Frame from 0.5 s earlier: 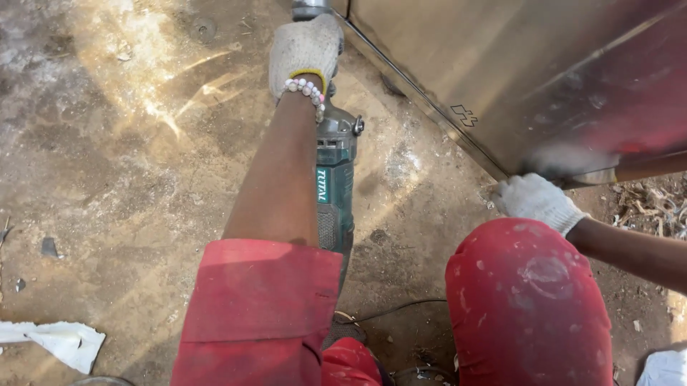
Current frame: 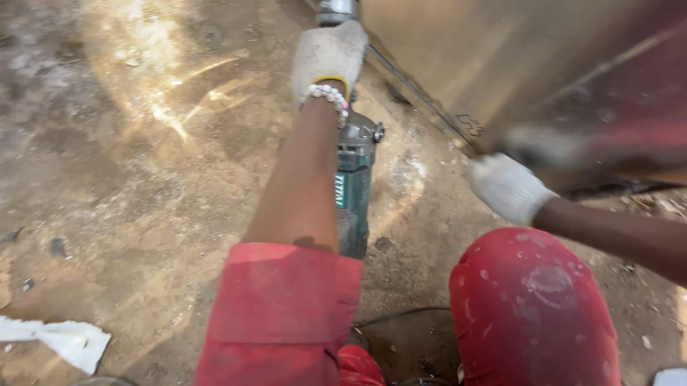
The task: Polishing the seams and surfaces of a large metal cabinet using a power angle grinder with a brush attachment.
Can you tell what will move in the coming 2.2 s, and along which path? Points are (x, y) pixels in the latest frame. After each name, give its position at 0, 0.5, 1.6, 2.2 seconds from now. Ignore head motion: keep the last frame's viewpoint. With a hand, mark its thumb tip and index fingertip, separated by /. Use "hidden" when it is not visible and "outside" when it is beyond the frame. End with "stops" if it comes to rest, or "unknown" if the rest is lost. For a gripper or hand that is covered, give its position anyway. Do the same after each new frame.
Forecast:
teal power grinder with black brush attachment: (353, 157) (340, 165) (314, 180) (324, 160)
left hand: (348, 38)/(354, 52) (329, 54)/(335, 67) (281, 60)/(287, 84) (307, 41)/(315, 49)
right hand: (484, 177)/(483, 186) (403, 94)/(405, 102) (368, 59)/(369, 67) (385, 87)/(382, 70)

